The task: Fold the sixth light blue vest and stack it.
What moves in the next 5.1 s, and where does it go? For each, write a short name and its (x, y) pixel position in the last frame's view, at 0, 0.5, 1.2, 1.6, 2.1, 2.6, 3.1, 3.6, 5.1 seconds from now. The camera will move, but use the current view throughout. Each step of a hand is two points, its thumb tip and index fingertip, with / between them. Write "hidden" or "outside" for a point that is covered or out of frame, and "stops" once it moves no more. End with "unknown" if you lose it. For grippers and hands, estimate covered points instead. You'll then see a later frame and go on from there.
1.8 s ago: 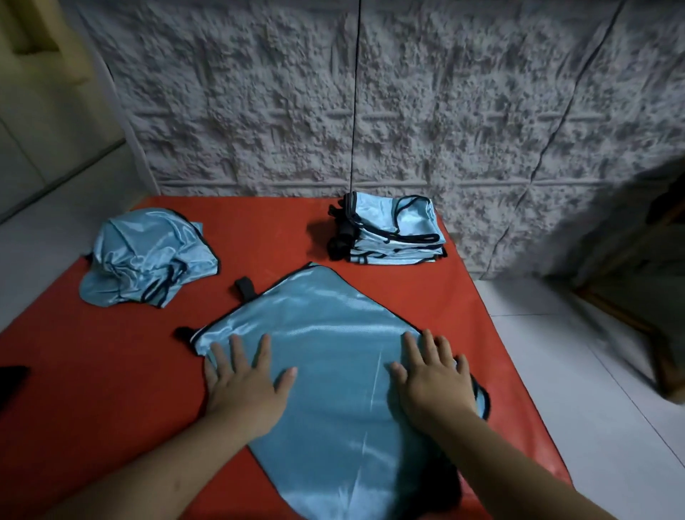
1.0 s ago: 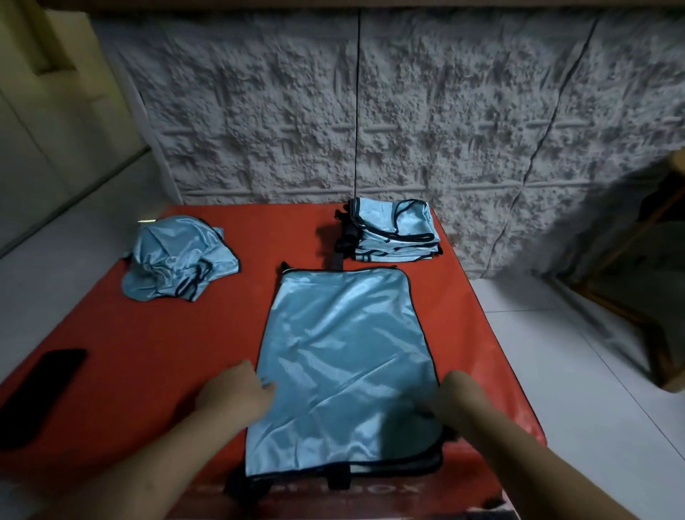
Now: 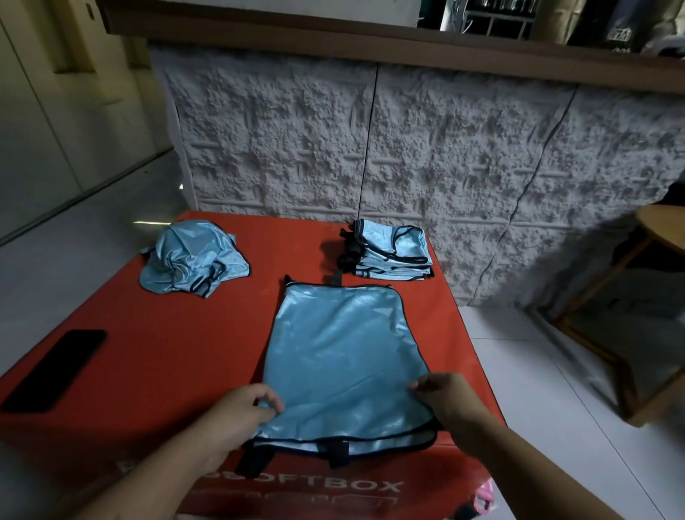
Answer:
light blue vest with black trim: (342, 368) (341, 373) (347, 338) (347, 337) (347, 339) (351, 338) (357, 338) (357, 338) (321, 364)
left hand: (271, 415)/(281, 412) (283, 411)/(279, 417) (277, 295)/(284, 303) (334, 330)/(333, 306) (336, 318)/(332, 315) (347, 316)/(344, 301) (355, 321)/(348, 297) (361, 338)/(358, 309) (303, 366)/(290, 348)
right hand: (413, 399)/(408, 394) (422, 403)/(413, 405) (409, 298)/(407, 304) (362, 327)/(361, 310) (359, 320)/(355, 321) (356, 309)/(366, 287) (409, 309)/(418, 315) (401, 313)/(406, 321) (351, 350)/(364, 364)

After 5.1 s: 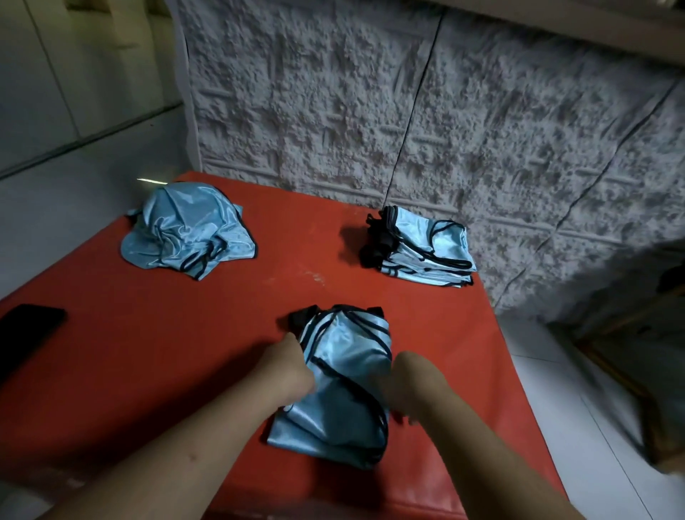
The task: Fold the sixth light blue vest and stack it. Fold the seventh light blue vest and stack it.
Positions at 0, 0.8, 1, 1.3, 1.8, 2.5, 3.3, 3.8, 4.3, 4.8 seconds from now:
light blue vest with black trim: (337, 386) (343, 399) (344, 389) (336, 385) (338, 380) (347, 374) (396, 343) (433, 222) (421, 237) (425, 236)
left hand: (313, 387)/(298, 360) (341, 363)/(336, 325) (336, 353)/(326, 311) (319, 402)/(286, 367) (292, 332)/(265, 324) (305, 365)/(304, 355) (341, 341)/(368, 308) (394, 220)/(399, 199) (387, 233)/(387, 223) (249, 274)/(262, 259)
right hand: (377, 373)/(392, 394) (350, 338)/(363, 307) (363, 321)/(391, 298) (349, 333)/(372, 348) (393, 368)/(427, 390) (382, 373)/(381, 375) (436, 346)/(431, 328) (456, 220)/(465, 221) (446, 242)/(460, 249) (322, 340)/(329, 306)

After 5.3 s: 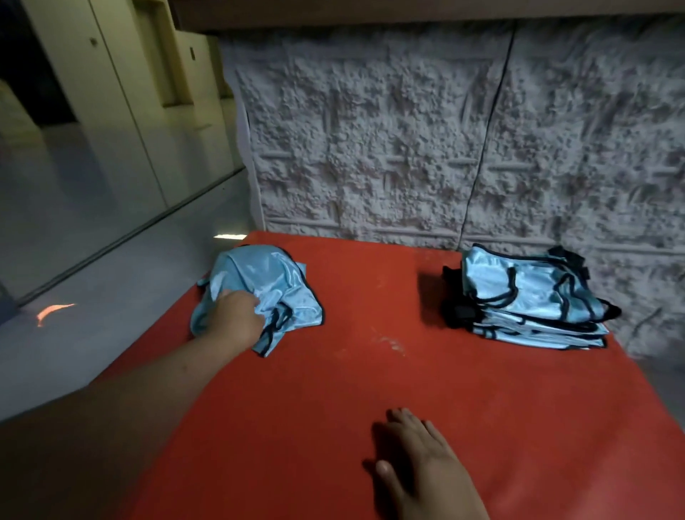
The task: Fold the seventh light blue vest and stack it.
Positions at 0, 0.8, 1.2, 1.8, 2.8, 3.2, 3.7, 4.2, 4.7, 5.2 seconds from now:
light blue vest with black trim: (260, 294) (426, 439) (469, 461) (450, 435) (533, 436) (462, 425) (425, 396) (465, 414) (478, 461) (472, 474)
left hand: (260, 316)/(256, 302) outside/(427, 500) (397, 452)/(393, 414) (350, 361)/(352, 349) (534, 508)/(492, 500) (412, 368)/(425, 372) (386, 329)/(399, 327) (334, 343)/(345, 355) (367, 332)/(370, 334) (392, 345)/(427, 389)
right hand: (373, 479)/(375, 435) (554, 456)/(556, 476) (528, 513)/(530, 456) (574, 479)/(571, 489) (634, 373)/(604, 393) (514, 450)/(527, 424) (511, 428)/(499, 425) (648, 363)/(605, 349) (652, 359)/(611, 365) (502, 438)/(512, 464)

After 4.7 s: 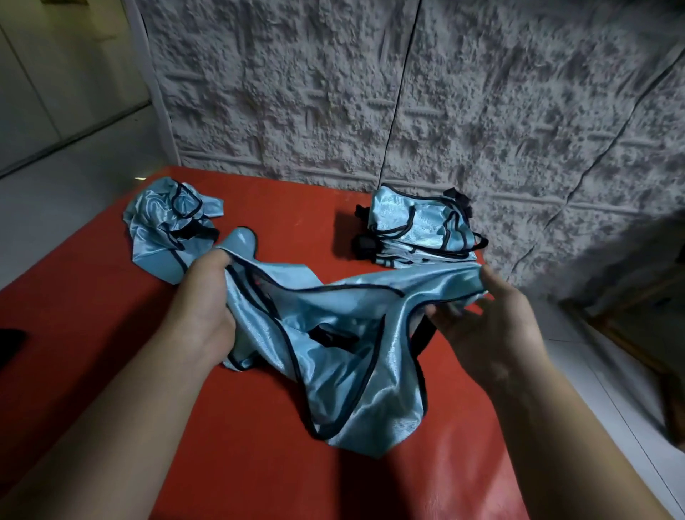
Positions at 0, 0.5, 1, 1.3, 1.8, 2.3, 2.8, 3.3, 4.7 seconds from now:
light blue vest with black trim: (345, 345) (343, 358) (346, 354) (352, 358) (355, 357) (361, 364) (348, 302) hidden (197, 352)
left hand: (254, 245)/(259, 249) (275, 255)/(310, 295) (279, 274)/(277, 265) (284, 270)/(288, 248) (282, 282)/(285, 252) (254, 287)/(258, 279) (215, 118)/(221, 118) unknown
right hand: (476, 263)/(452, 271) (375, 334)/(382, 353) (424, 314)/(423, 317) (438, 345)/(431, 317) (446, 315)/(435, 295) (492, 357)/(488, 357) (587, 121)/(594, 150) unknown

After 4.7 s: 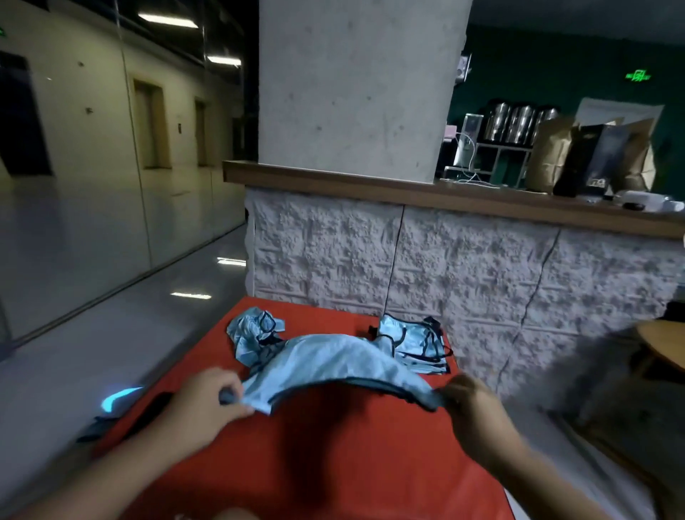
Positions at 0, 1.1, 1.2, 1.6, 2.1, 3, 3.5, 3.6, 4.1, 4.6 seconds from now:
light blue vest with black trim: (334, 367) (336, 447) (333, 447) (326, 443) (328, 441) (361, 441) (362, 442) (363, 443) (365, 441) (361, 437)
left hand: (249, 422)/(233, 410) (276, 419)/(267, 414) (276, 394)/(272, 390) (284, 365)/(280, 365) (290, 415)/(275, 398) (325, 403)/(307, 386) (334, 400)/(321, 382) (333, 396)/(319, 382) (314, 395)/(299, 380) (339, 442)/(327, 411)
right hand: (448, 413)/(434, 407) (423, 430)/(411, 429) (418, 405)/(406, 406) (394, 373)/(392, 380) (363, 416)/(371, 394) (413, 417)/(427, 404) (412, 416)/(424, 402) (418, 414)/(427, 403) (436, 423)/(460, 430) (429, 452)/(446, 460)

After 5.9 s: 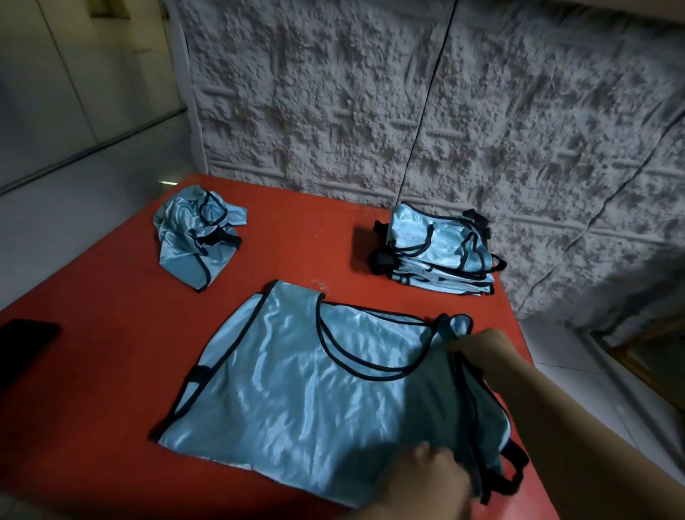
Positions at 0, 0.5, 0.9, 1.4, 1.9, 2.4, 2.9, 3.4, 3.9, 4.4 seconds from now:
light blue vest with black trim: (337, 391) (331, 388) (330, 385) (287, 376) (285, 374) (319, 394) (328, 405) (344, 416) (344, 413) (335, 391)
left hand: outside/(433, 514) (314, 336)/(311, 336) (439, 453)/(421, 463) (230, 429)/(241, 434) (221, 389)/(209, 378) (223, 366)/(220, 348) (243, 378)/(239, 356) (300, 364)/(304, 352) (292, 345)/(283, 354) (288, 327)/(278, 325)
right hand: (441, 345)/(461, 356) (436, 353)/(451, 349) (427, 330)/(442, 326) (296, 276)/(300, 277) (341, 311)/(360, 320) (418, 386)/(428, 398) (425, 390)/(431, 401) (420, 423)/(426, 410) (440, 374)/(461, 393) (416, 347)/(421, 354)

